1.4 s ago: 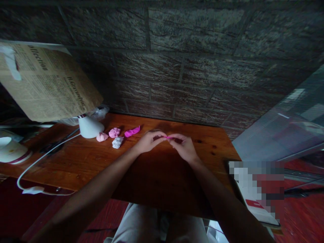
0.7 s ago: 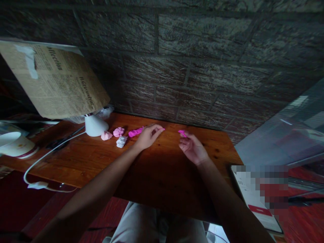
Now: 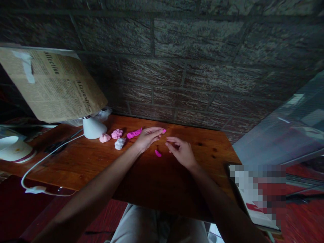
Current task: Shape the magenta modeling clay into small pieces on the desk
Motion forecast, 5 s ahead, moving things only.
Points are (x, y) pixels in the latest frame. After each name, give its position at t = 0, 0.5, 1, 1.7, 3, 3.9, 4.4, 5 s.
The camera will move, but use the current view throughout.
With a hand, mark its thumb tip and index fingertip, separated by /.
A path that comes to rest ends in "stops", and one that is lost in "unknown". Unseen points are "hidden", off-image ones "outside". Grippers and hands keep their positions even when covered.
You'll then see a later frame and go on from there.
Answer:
small magenta clay piece: (164, 131) (171, 136) (171, 138) (173, 137) hidden hidden hidden hidden
left hand: (164, 132)/(164, 130) (171, 139)/(171, 136) (171, 140)/(169, 138) (168, 132)/(166, 138) (167, 129)/(165, 138) (168, 130)/(166, 141) (169, 132)/(167, 141) (170, 133)/(167, 142)
right hand: (166, 143)/(164, 140) (171, 138)/(169, 136) (171, 139)/(169, 137) (171, 138)/(169, 136) (173, 138)/(170, 137) (172, 138)/(170, 138) (174, 135)/(171, 139) (172, 137)/(170, 137)

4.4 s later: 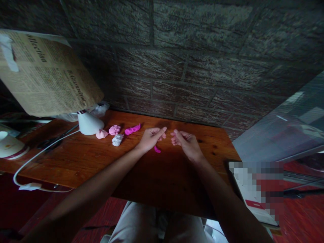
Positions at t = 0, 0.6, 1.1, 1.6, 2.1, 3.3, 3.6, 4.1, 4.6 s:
left hand: (168, 129)/(165, 139) (169, 130)/(166, 140) (170, 132)/(168, 138) (172, 139)/(172, 132) (171, 137)/(173, 133) (171, 135)/(171, 134) stops

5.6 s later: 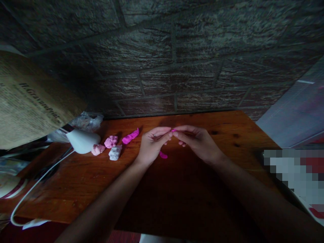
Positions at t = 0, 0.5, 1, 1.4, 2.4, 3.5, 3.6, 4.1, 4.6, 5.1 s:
left hand: (175, 134)/(171, 130) (174, 133)/(171, 128) (175, 134)/(172, 129) (176, 135)/(172, 130) (175, 134)/(172, 131) (177, 135)/(175, 135) stops

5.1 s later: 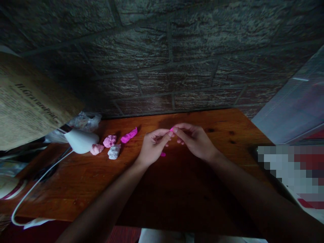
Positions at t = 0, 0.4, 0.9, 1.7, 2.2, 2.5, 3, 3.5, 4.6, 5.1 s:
left hand: (174, 134)/(173, 133) (176, 135)/(174, 135) (174, 132)/(173, 135) (173, 133)/(172, 134) (173, 131)/(172, 132) (172, 132)/(172, 134) (170, 129)/(170, 131) (171, 131)/(171, 128) (171, 132)/(169, 129) (171, 132)/(170, 127)
right hand: (170, 130)/(169, 133) (171, 128)/(170, 133) (171, 128)/(170, 133) (171, 129)/(169, 132) (172, 127)/(170, 130) (171, 130)/(169, 132) (173, 127)/(171, 126) (173, 128)/(171, 129) (171, 130)/(168, 131) (172, 128)/(171, 129)

